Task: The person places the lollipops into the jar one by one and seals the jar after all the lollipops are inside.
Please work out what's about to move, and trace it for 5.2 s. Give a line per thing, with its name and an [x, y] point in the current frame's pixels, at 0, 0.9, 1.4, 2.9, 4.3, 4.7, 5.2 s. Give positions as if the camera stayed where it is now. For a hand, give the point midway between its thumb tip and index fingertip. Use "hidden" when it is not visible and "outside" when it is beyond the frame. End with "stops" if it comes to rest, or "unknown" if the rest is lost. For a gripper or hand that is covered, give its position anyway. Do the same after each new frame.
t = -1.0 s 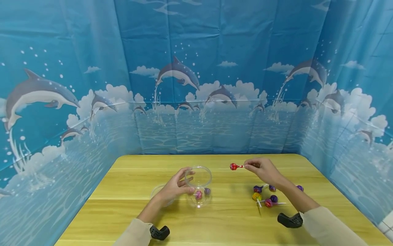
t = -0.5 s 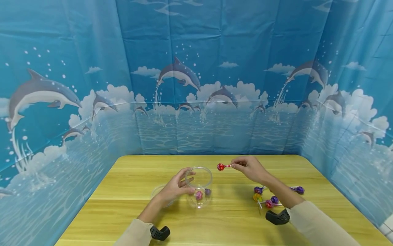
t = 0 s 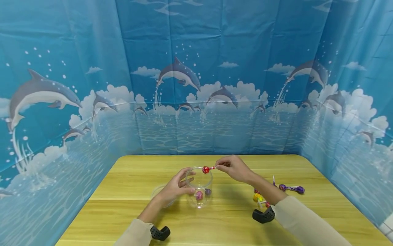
red lollipop: [207, 169] [193, 199] stops
right hand: [221, 168] [205, 174] [210, 173] [252, 167] [294, 175] [295, 182] [294, 187]

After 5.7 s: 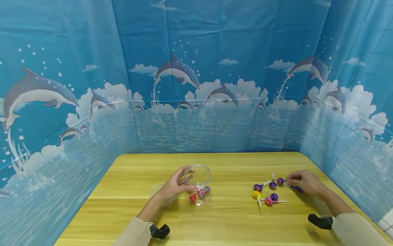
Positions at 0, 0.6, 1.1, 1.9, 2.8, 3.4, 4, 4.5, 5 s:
purple and red lollipop: [281, 181] [276, 174] [263, 170] [235, 165] [206, 165] [192, 175] [196, 191] stops
right hand: [292, 181] [287, 174] [274, 170] [247, 165] [218, 164] [203, 168] [207, 167] [216, 166] [228, 167]

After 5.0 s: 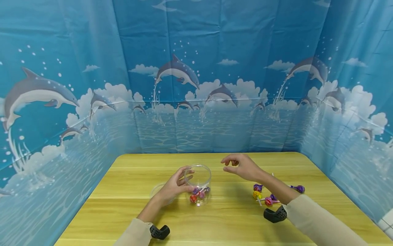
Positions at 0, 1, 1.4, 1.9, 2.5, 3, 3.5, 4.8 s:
purple lollipop: [300, 189] [300, 189] [300, 189] [300, 189] [291, 187] [286, 185] [290, 181] [265, 172]
right hand: [228, 167] [261, 168] [274, 172] [286, 177] [287, 181] [288, 184] [290, 179] [280, 169]

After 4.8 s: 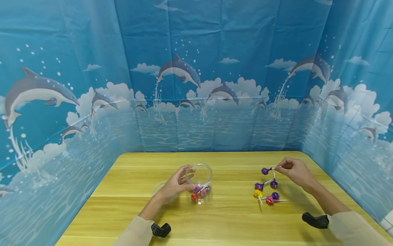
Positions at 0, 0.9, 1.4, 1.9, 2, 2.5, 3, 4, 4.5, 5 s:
purple lollipop: [266, 171] [241, 167] [227, 165] [213, 163] [211, 163] [200, 167] [202, 183] stops
right hand: [281, 168] [257, 164] [243, 161] [230, 159] [227, 159] [215, 163] [211, 161] [221, 163] [233, 162] [242, 164]

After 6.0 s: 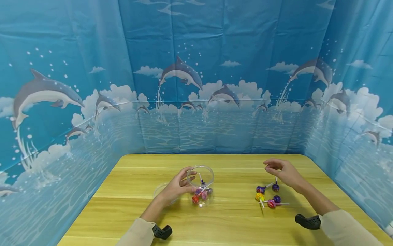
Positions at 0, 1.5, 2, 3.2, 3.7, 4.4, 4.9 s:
dark purple lollipop: [276, 187] [273, 185] [271, 182] [257, 168] [244, 167] [224, 165] [207, 167]
right hand: [271, 166] [285, 183] [285, 182] [271, 169] [258, 167] [238, 165] [221, 166]

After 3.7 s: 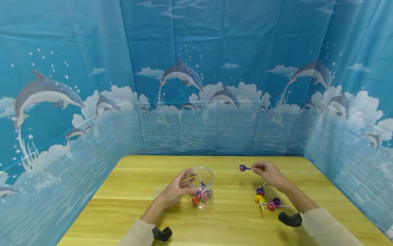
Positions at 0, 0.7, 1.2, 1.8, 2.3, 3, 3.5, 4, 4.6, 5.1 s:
dark purple lollipop: [244, 168] [224, 166] [207, 168] [200, 170] [196, 171] [197, 186] stops
right hand: [257, 169] [237, 166] [221, 167] [213, 168] [208, 167] [210, 167] [220, 166] [234, 167] [250, 175] [264, 185]

